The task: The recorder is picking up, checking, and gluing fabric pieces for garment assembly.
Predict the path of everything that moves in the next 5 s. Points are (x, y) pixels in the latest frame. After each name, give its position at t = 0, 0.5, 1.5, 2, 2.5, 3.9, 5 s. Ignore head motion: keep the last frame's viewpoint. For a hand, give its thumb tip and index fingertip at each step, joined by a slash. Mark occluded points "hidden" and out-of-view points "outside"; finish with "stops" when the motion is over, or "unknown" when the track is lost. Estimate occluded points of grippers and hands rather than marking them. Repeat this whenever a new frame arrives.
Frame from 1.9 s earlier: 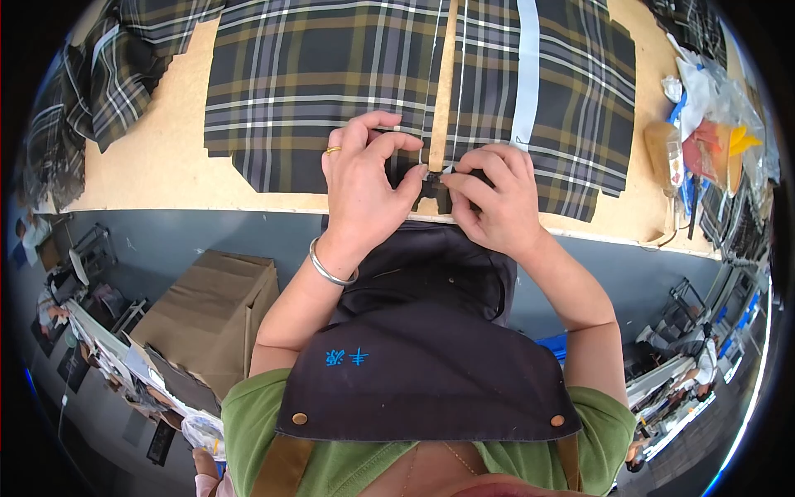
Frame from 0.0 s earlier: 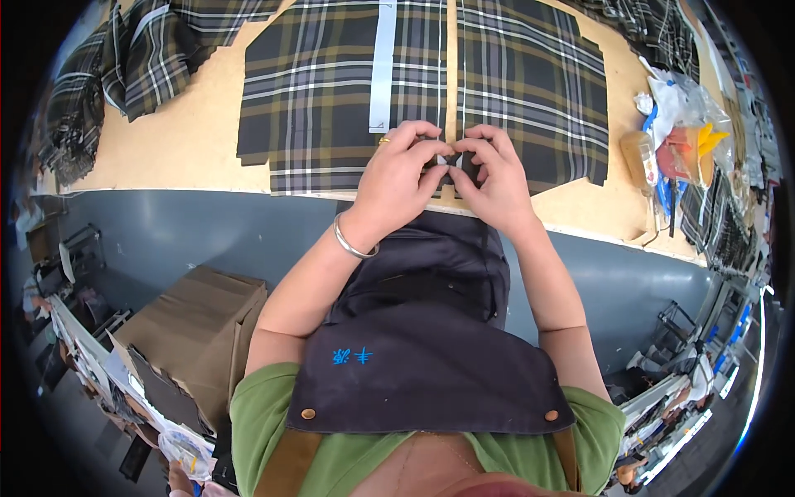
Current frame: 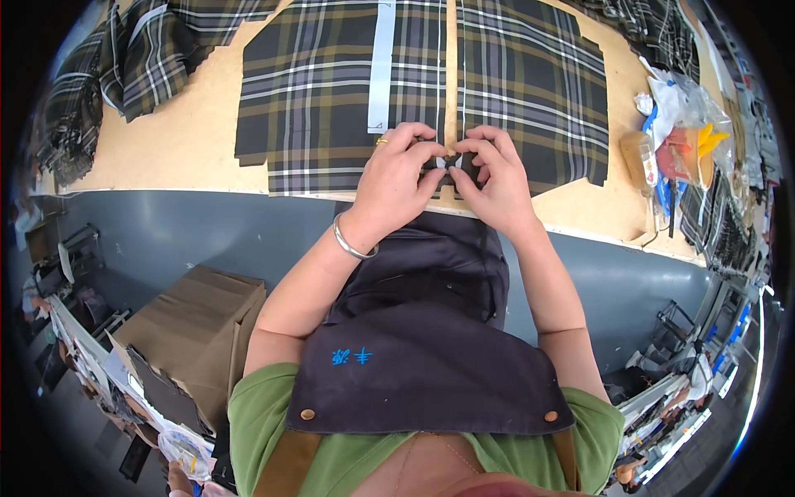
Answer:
plaid fabric panel with slit: (429, 93) (429, 100) (428, 105) (429, 106) (430, 109) stops
left hand: (438, 170)/(444, 154) (438, 171)/(437, 160) (434, 173)/(438, 163) (437, 177)/(439, 167) (427, 181)/(438, 169) (433, 177)/(436, 168) (428, 186)/(442, 172)
right hand: (459, 172)/(462, 150) (462, 176)/(463, 157) (461, 173)/(463, 164) (467, 177)/(464, 164) (466, 181)/(462, 170) stops

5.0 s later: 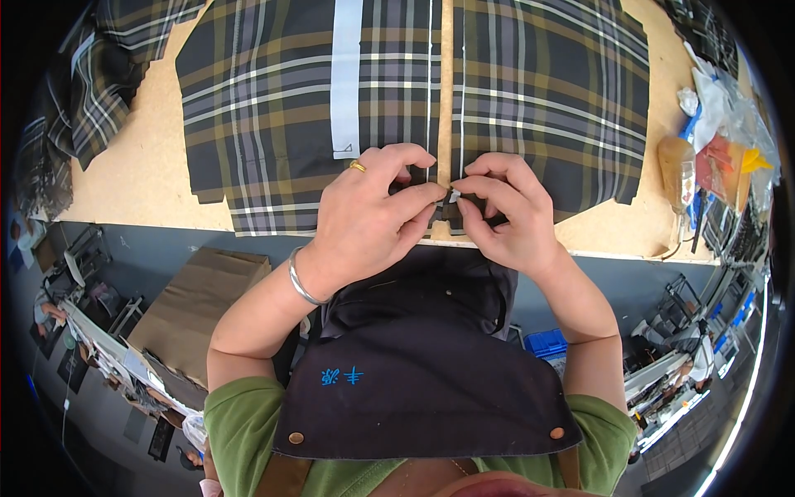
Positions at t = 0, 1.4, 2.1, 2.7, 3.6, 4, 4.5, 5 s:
plaid fabric panel with slit: (420, 112) (420, 107) (421, 104) (425, 89) (414, 94) (412, 99) (409, 99) (409, 120)
glue squeeze bottle: (676, 170) (676, 170) (676, 170) (676, 170) (676, 170) (676, 170) (676, 170) (674, 152)
left hand: (420, 206)/(436, 193) (396, 215)/(433, 195) (400, 214)/(434, 193) (397, 208)/(434, 191) (425, 193)/(434, 182) (432, 195)/(435, 183) (428, 198)/(432, 185) (416, 246)/(402, 238)
right hand: (471, 203)/(467, 190) (474, 214)/(458, 200) (475, 209)/(463, 196) (473, 203)/(466, 190) (461, 176)/(474, 171) (464, 187)/(474, 189) (474, 199)/(486, 193) (665, 163)/(693, 155)

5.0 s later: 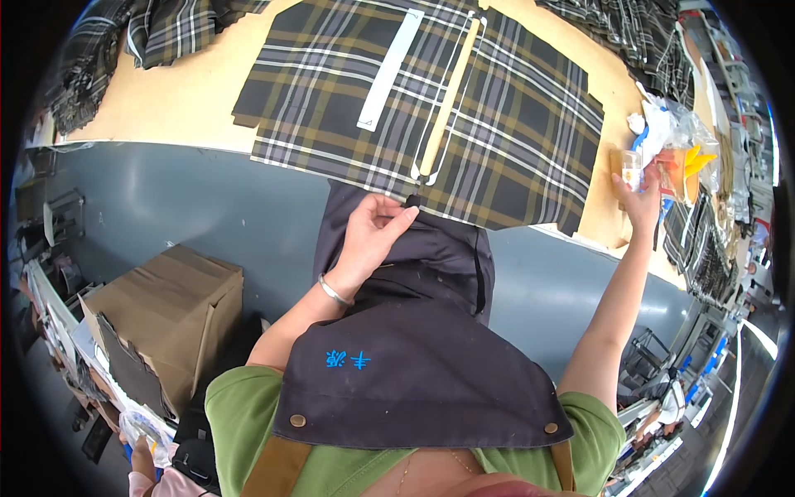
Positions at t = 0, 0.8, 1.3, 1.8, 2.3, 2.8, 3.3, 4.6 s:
plaid fabric panel with slit: (425, 109) (428, 116) (425, 117) (425, 116) (422, 120) (426, 119) (442, 108) (453, 103)
glue squeeze bottle: (627, 169) (546, 176) (550, 180) (541, 179) (541, 182) (557, 184) (569, 184) (550, 164)
left hand: (414, 212)/(403, 204) (421, 202)/(424, 205) (427, 206)/(427, 214) (430, 207)/(426, 221) (425, 204)/(423, 217) (422, 213)/(425, 209) (427, 209)/(429, 203) (400, 198)/(398, 204)
right hand: (619, 177)/(644, 170) (563, 189)/(542, 160) (558, 206)/(537, 166) (550, 189)/(536, 167) (548, 191)/(532, 169) (588, 189)/(555, 169) (589, 188)/(561, 172) (566, 170)/(536, 149)

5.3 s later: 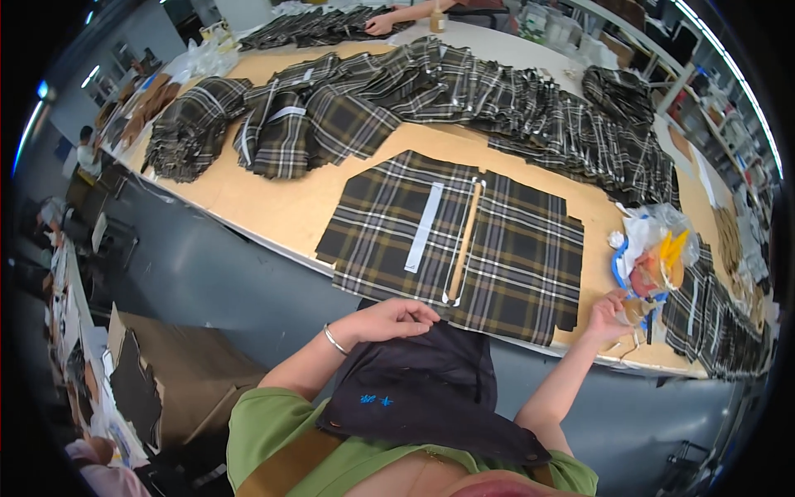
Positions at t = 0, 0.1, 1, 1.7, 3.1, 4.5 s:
plaid fabric panel with slit: (450, 242) (450, 242) (464, 218) (469, 209) stops
glue squeeze bottle: (635, 309) (633, 307) (625, 325) stops
left hand: (423, 333)/(436, 321) (417, 320)/(428, 310) (411, 239)/(415, 215) (276, 85)/(280, 74) (314, 80)/(317, 75) (281, 91)/(290, 83)
right hand: (637, 322)/(626, 290) (633, 313)/(622, 283) (544, 278)/(554, 259) (450, 169)/(452, 155) (344, 99)/(343, 91) (323, 274)/(332, 266)

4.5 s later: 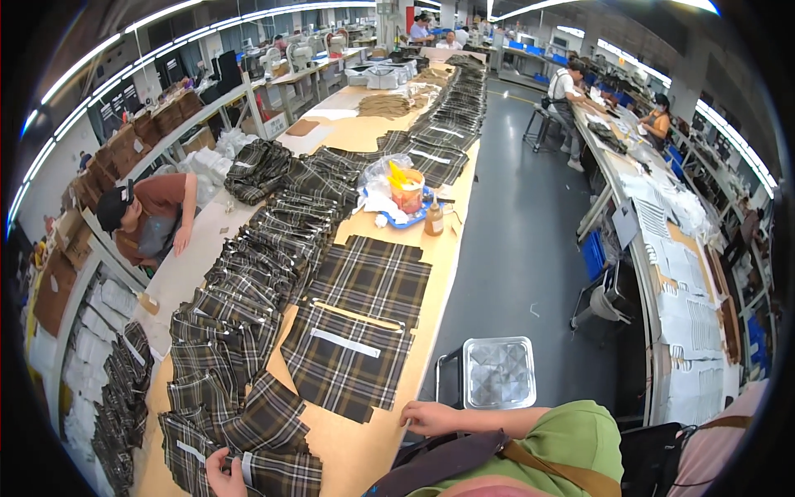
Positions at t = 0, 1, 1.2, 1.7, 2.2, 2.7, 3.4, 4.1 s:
left hand: (236, 460)/(226, 451) outside outside outside unknown
right hand: (411, 429)/(403, 424) (427, 430)/(420, 427) (413, 429)/(405, 430) outside outside unknown

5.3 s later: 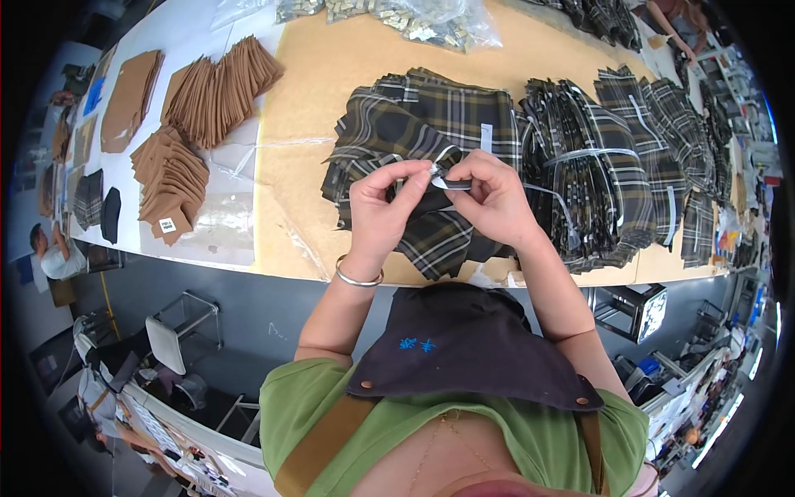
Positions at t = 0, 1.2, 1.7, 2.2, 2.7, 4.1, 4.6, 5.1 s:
plaid fabric panel with slit: (416, 186) (438, 202) (439, 203) (437, 216) (518, 277) (641, 337) (645, 302) (641, 289)
plaid fabric panel with slit: (470, 118) (470, 118) (470, 118) (470, 118) (470, 118) (465, 174) (492, 172) (512, 176)
left hand: (422, 180)/(426, 163) (451, 205)/(448, 189) (448, 222)/(451, 212) (449, 243)/(448, 240) (551, 309)/(546, 302) (498, 224)/(484, 208) (470, 197)/(478, 191) (496, 207)/(501, 201)
right hand: (452, 194)/(450, 182) (469, 205)/(466, 207) (472, 224)/(474, 215) (467, 251)/(472, 243) (553, 312)/(560, 306) (675, 357)/(671, 353) (693, 315)/(688, 313) (693, 300)/(689, 298)

